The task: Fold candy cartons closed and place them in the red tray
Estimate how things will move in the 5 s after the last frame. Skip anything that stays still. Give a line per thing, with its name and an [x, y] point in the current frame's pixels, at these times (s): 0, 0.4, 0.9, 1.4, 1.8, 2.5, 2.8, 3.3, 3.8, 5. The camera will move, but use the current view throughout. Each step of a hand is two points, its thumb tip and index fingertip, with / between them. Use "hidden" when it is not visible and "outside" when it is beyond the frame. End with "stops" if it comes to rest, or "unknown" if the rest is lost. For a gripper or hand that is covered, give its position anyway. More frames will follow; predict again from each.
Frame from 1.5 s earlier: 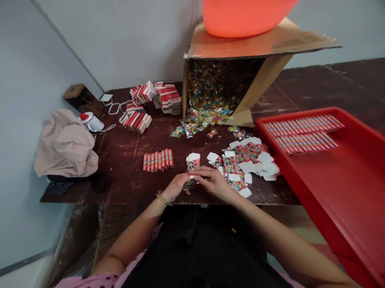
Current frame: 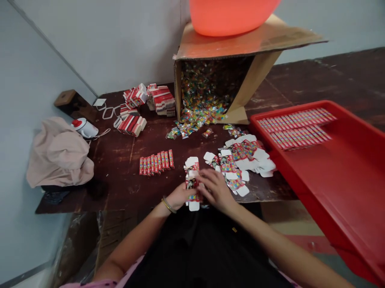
colorful candy carton: [192, 190] [197, 199] [201, 199] [201, 203] [201, 217] [196, 218] [193, 211] [202, 187] [188, 182] [188, 187]
small reddish candy packet: [208, 133] [208, 133] [208, 133] [208, 133] [208, 133] [208, 133] [208, 133] [207, 133] [198, 162] hidden
left hand: [202, 190]/[201, 187] [209, 206]/[206, 203] [214, 209]/[211, 202] [200, 200]/[196, 188] [199, 205]/[198, 207] [195, 210]/[201, 206] [194, 205]/[196, 194] [206, 196]/[207, 187] [196, 184]/[194, 180] [191, 183]/[198, 182]
right hand: [199, 192]/[194, 185] [196, 197]/[198, 197] [203, 194]/[205, 198] [206, 194]/[209, 186] [206, 207]/[206, 206] [196, 204]/[193, 206] [197, 216]/[191, 198] [203, 141]/[202, 139] [198, 162]/[194, 161] [194, 183]/[186, 185]

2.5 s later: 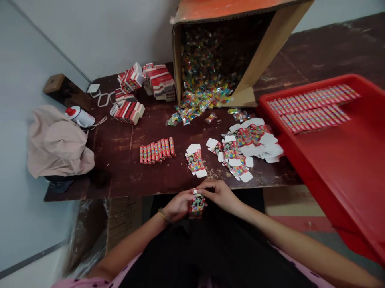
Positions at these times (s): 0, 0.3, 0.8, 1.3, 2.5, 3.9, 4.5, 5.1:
colorful candy carton: [197, 205] [194, 198] [204, 174] [190, 169] [189, 174] [175, 145] stops
colorful candy carton: [196, 161] [196, 161] [196, 161] [196, 161] [196, 161] [202, 174] [207, 179] [211, 188]
small reddish candy packet: [211, 118] [211, 118] [211, 117] [199, 148] hidden hidden hidden hidden
left hand: [196, 196]/[203, 193] [196, 192]/[197, 181] [208, 183]/[209, 174] [197, 171]/[196, 167] [193, 170]/[200, 169] [197, 173]/[198, 171] [207, 180]/[207, 175] [216, 188]/[216, 190]
right hand: [198, 191]/[195, 193] [199, 202]/[193, 185] [205, 127]/[204, 124] [199, 148]/[196, 148] [196, 170]/[187, 172] [211, 190]/[201, 179] [208, 181]/[204, 171] [208, 179]/[207, 182]

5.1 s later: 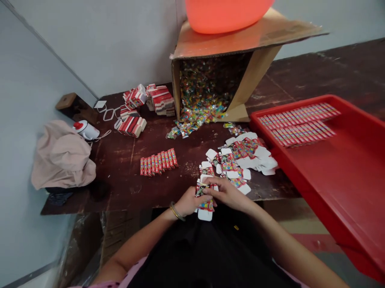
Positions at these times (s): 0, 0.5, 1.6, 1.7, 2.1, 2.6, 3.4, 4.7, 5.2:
colorful candy carton: [205, 198] [203, 203] [203, 212] [205, 212] [210, 219] [205, 219] [193, 192] [192, 182] [191, 188]
small orange candy packet: hidden hidden hidden hidden hidden hidden hidden [192, 167] [193, 176]
left hand: [213, 200]/[213, 202] [221, 207]/[212, 203] [203, 206]/[199, 198] [203, 206]/[200, 197] [208, 214]/[207, 208] [202, 209]/[208, 193] [190, 192]/[189, 184] [186, 170]/[200, 177] [187, 175]/[200, 187]
right hand: [205, 191]/[205, 194] [207, 199]/[212, 204] [209, 203]/[211, 199] [211, 204]/[210, 200] [214, 204]/[212, 203] [204, 199]/[208, 214] [202, 198]/[198, 194] [198, 162]/[197, 163] [194, 171]/[194, 173]

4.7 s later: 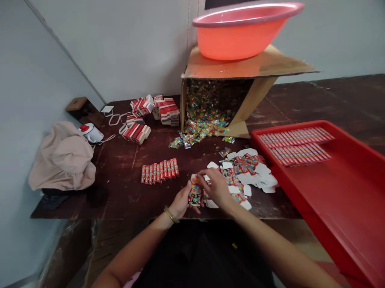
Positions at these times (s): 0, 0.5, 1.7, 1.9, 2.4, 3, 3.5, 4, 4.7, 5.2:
colorful candy carton: [195, 194] [194, 201] [190, 204] [188, 203] [186, 206] [184, 189] [139, 176] [139, 176] [138, 174] [139, 172]
colorful candy carton: [211, 187] [211, 187] [211, 187] [211, 187] [211, 187] [211, 187] [211, 187] [212, 195] [213, 193] [213, 197]
small orange candy packet: [196, 179] [196, 188] hidden hidden hidden hidden hidden hidden hidden hidden
left hand: [189, 181]/[202, 190] [190, 186]/[202, 200] [193, 203]/[198, 200] [192, 198]/[196, 199] [190, 204]/[194, 199] [189, 197]/[189, 183] [182, 200]/[185, 193] [132, 171]/[132, 171] [139, 176]/[139, 173] [161, 184]/[164, 179]
right hand: [202, 174]/[200, 176] [198, 183]/[197, 185] [195, 196]/[188, 194] [194, 197]/[188, 190] [192, 196]/[186, 193] [187, 188]/[184, 179] [192, 166]/[190, 162] [209, 204]/[207, 195] [169, 171]/[170, 166] [204, 209]/[201, 193]

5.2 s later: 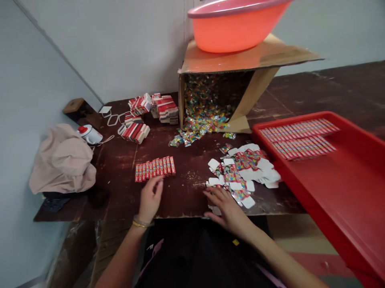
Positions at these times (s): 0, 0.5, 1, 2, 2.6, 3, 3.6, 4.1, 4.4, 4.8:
colorful candy carton: [215, 194] [200, 193] [203, 215] [210, 236] [202, 234] [203, 232] [201, 228] [202, 229] [200, 225] [194, 202]
left hand: [161, 184]/[164, 179] [210, 194]/[212, 191] [215, 225]/[214, 224] [211, 228]/[210, 222] [204, 229]/[208, 209] [205, 241]/[210, 213] [198, 223]/[208, 221] [198, 218]/[206, 218] [198, 216]/[202, 210] [194, 209]/[195, 202]
right hand: [206, 207]/[202, 191] [212, 210]/[205, 202] [205, 212]/[207, 215] [212, 219]/[209, 221] [204, 223]/[196, 221] [209, 225]/[202, 222] [201, 210]/[200, 215] [202, 209]/[200, 212] [202, 220]/[197, 207] [203, 184]/[200, 184]

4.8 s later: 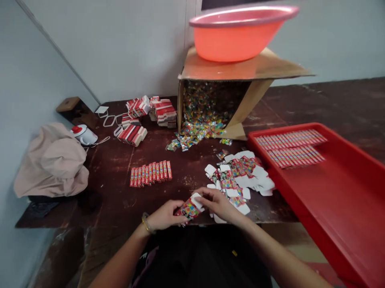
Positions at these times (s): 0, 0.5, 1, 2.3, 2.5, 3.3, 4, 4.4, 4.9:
colorful candy carton: [191, 209] [185, 193] [188, 201] [181, 199] [187, 178] [184, 166] [285, 175] outside outside
row of closed red cartons: [151, 174] [151, 174] [151, 174] [151, 174] [151, 174] [164, 172] [248, 177] [360, 199] [346, 190]
small dark candy packet: [222, 154] [199, 164] hidden hidden hidden hidden hidden hidden hidden
left hand: [191, 217]/[191, 209] [188, 194]/[189, 192] [183, 192]/[193, 197] [189, 202]/[190, 196] [169, 190]/[169, 180] unknown
right hand: [201, 190]/[197, 190] [199, 165]/[199, 165] [196, 195]/[190, 193] [185, 199]/[179, 188] [184, 172]/[181, 168] [182, 176]/[186, 163] [272, 178]/[291, 162] outside [344, 193]/[383, 192]

